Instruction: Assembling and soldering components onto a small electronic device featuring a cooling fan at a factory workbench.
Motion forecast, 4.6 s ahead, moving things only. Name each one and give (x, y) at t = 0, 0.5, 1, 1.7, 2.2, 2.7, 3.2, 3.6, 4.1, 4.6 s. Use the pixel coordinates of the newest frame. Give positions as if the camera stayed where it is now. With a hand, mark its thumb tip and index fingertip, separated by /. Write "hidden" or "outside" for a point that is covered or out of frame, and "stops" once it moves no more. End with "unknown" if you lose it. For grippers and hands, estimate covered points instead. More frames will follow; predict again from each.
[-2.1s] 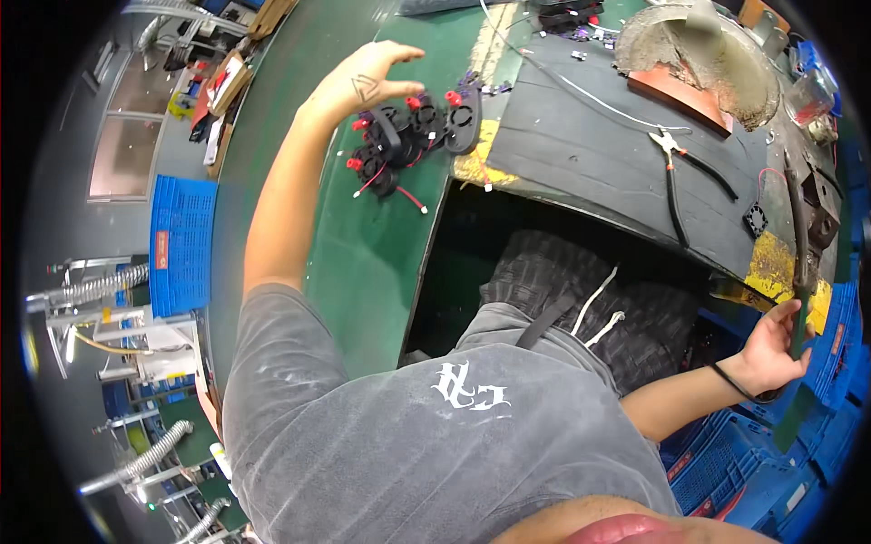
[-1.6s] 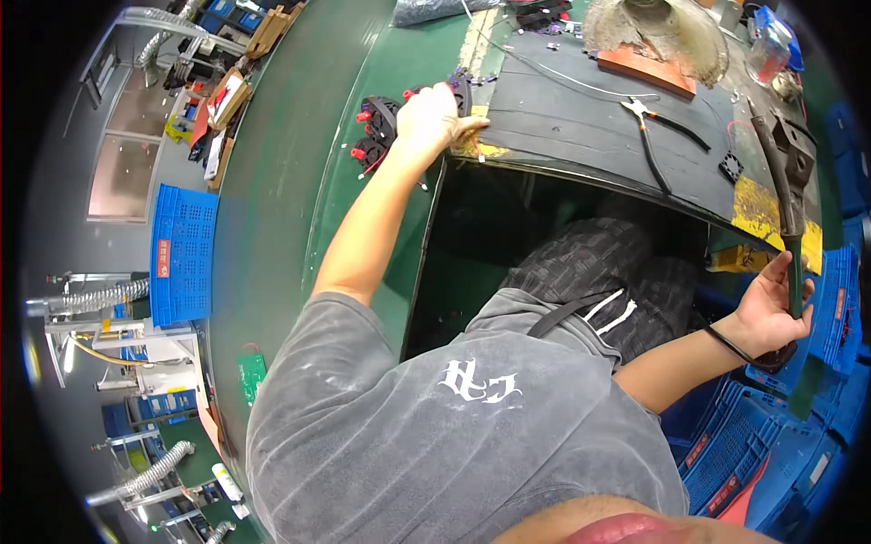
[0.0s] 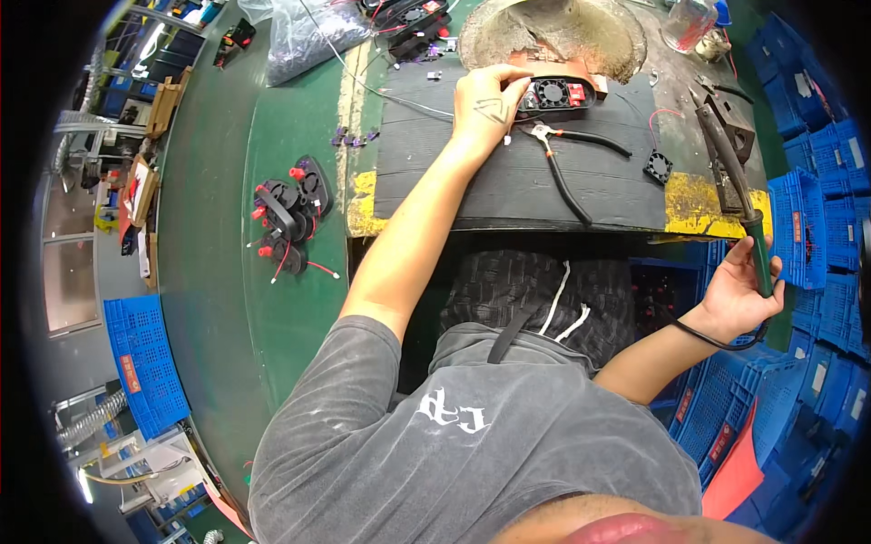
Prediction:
green-handled soldering iron: (743, 197) (727, 195) (718, 193) (714, 195) (728, 163) (769, 257) (742, 212) (692, 158) (688, 146) (685, 143)
long silver solder wire: (378, 92) (378, 92) (400, 95) (408, 88) (374, 85) (325, 63) (410, 60) (428, 66) (441, 69) (441, 71)
left hand: (527, 83)/(526, 74) (532, 113)/(515, 81) (519, 129)/(517, 110) (509, 139)/(512, 126) (491, 149)/(494, 138) (541, 94)/(551, 78) (542, 98)/(552, 85) (541, 109)/(550, 94) stops
right hand: (781, 281)/(775, 265) (770, 264)/(761, 249) (765, 264)/(754, 247) (766, 277)/(747, 265) (779, 283)/(759, 226) (795, 342)/(785, 318) (800, 280)/(793, 256) (757, 198)/(745, 181) (750, 170)/(734, 157) (744, 166)/(731, 154)

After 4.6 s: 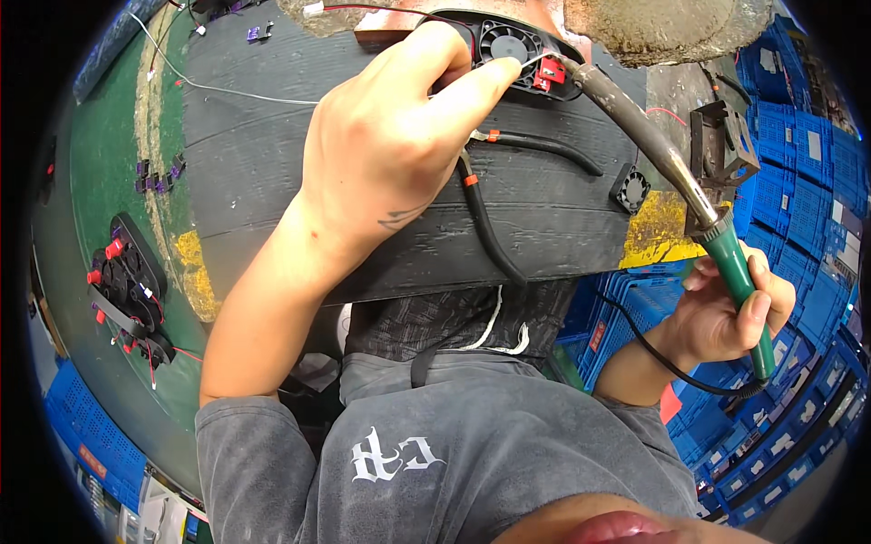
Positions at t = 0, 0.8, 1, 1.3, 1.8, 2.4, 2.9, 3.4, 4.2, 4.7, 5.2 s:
left hand: (465, 94)/(506, 65) (495, 91)/(542, 61) (495, 91)/(538, 60) (490, 93)/(536, 65) (480, 102)/(541, 70) (480, 100)/(540, 73) (486, 100)/(544, 74) (464, 94)/(524, 67) (459, 96)/(506, 72) (465, 100)/(510, 79) (463, 104)/(509, 77)

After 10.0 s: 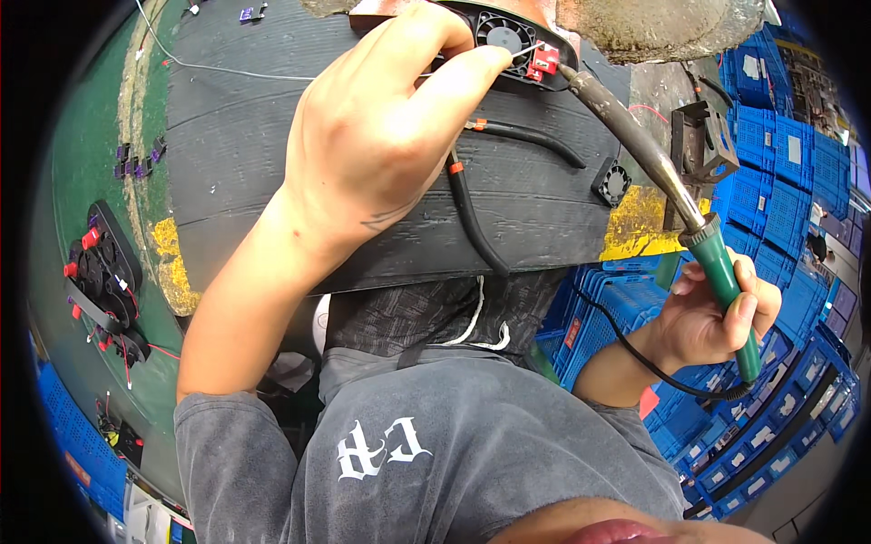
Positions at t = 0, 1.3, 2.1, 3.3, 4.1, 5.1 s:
left hand: (468, 78)/(527, 55) (459, 98)/(501, 73) (469, 88)/(498, 70) (473, 87)/(499, 70) (470, 90)/(500, 72) (497, 86)/(534, 71)

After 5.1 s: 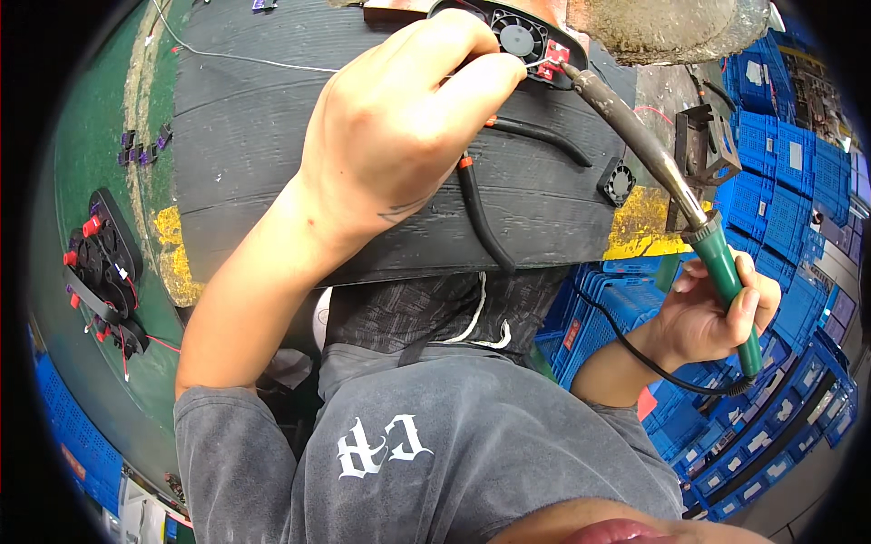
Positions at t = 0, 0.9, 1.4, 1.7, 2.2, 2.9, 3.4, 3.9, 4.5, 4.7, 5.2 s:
green-handled soldering iron: (689, 204) (704, 296) (698, 315) (697, 306) (694, 300) (710, 288) (712, 318) (719, 310) (720, 291) (717, 281) (717, 307)
black oval housing with cooling fan: (516, 39) (540, 48) (609, 143) (294, 174) hidden hidden hidden hidden hidden hidden hidden
long silver solder wire: (231, 56) (186, 80) stops
left hand: (504, 81)/(542, 66) (538, 65)/(592, 34) (577, 183)/(653, 143) (310, 237)/(347, 105) unknown
right hand: (756, 300)/(744, 263) (717, 366)/(712, 339) (704, 379)/(700, 355) (703, 371)/(699, 350) (708, 364)/(704, 340) (714, 358)/(709, 330) (703, 388)/(705, 358) (705, 373)/(705, 347) (714, 361)/(713, 337) (718, 352)/(717, 327) (715, 361)/(714, 336)

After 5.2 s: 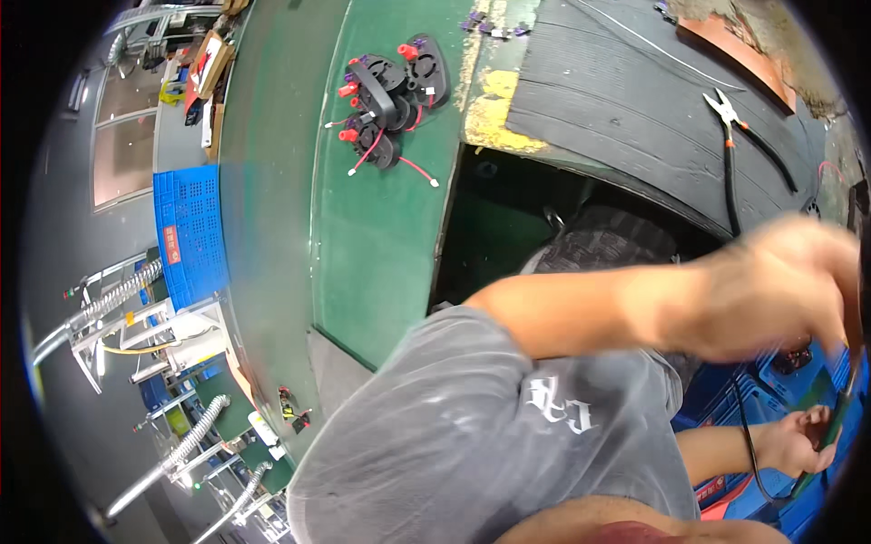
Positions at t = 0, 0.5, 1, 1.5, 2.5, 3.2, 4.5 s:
green-handled soldering iron: (847, 388) (850, 357) (842, 372) (832, 387) (833, 373) (836, 357) (835, 358)
long silver solder wire: (596, 10) (596, 10) (596, 10) (596, 10) (596, 10) (596, 10) (601, 30)
black oval housing with cooling fan: (376, 90) (367, 90) (318, 88) (769, 104) (735, 73) (745, 78) (741, 78)
left hand: (828, 331)/(856, 336) (396, 94)/(349, 100) (281, 101)/(281, 88) (744, 63)/(737, 52) (700, 42)/(693, 39) (738, 96)/(748, 68) (642, 111)/(633, 82)
right hand: (828, 448)/(835, 422) (833, 423)/(836, 395) (822, 440)/(826, 411) (813, 457)/(821, 429) (819, 450)/(823, 423) (827, 436)/(829, 412) (827, 436)/(827, 413)

